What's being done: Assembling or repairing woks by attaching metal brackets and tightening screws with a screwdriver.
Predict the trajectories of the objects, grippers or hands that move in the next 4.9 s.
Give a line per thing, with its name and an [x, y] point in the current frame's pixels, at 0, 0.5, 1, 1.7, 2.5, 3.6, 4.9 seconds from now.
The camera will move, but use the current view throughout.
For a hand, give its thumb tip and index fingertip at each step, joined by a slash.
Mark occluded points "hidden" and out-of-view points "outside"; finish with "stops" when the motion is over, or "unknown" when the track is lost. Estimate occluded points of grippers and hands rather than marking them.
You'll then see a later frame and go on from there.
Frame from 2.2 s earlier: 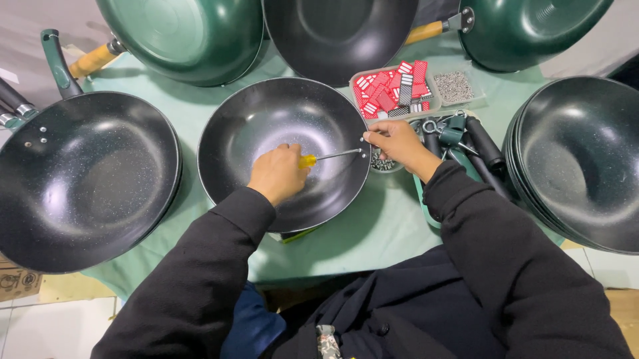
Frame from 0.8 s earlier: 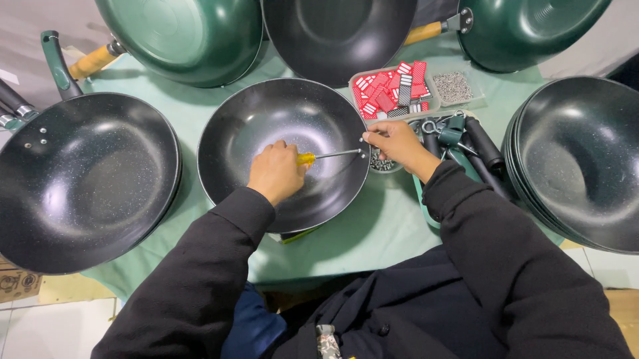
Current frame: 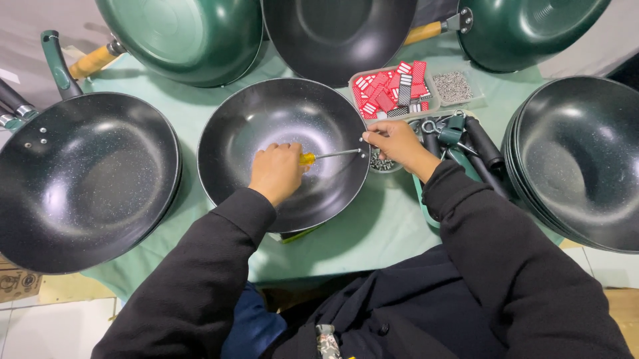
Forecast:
right hand: [365, 135]/[366, 129] [366, 136]/[367, 129] [365, 135]/[366, 129] [365, 135]/[366, 130] [366, 136]/[366, 130] [389, 140]/[396, 120] [370, 151]/[374, 132]

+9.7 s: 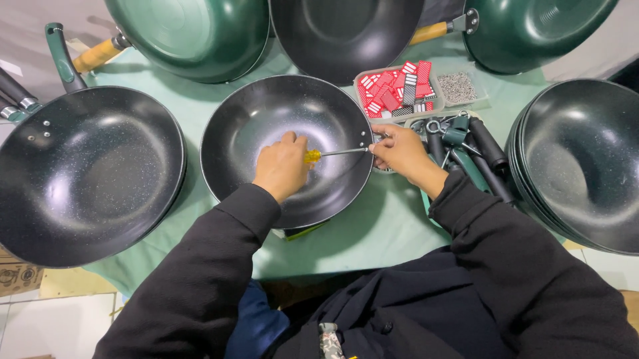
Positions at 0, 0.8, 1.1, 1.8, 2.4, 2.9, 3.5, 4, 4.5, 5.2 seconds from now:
yellow-handled screwdriver: [316, 156] [316, 155] [317, 155] [317, 155] [317, 156] [317, 155] [317, 153] [318, 153] [323, 154] [395, 210]
left hand: [305, 165]/[300, 148] [308, 163]/[298, 150] [304, 165]/[298, 145] [303, 166]/[295, 148] [308, 166]/[293, 151] [309, 165]/[297, 147] [310, 163]/[299, 147] [313, 162]/[305, 150] [314, 162]/[310, 153] [396, 220]/[386, 215]
right hand: [374, 149]/[375, 129] [374, 149]/[375, 129] [374, 148]/[375, 129] [375, 148]/[376, 129] [374, 148]/[375, 129] [374, 148]/[376, 128] [374, 148]/[376, 128] [373, 148]/[374, 128] [370, 153]/[371, 129] [422, 205]/[410, 175]

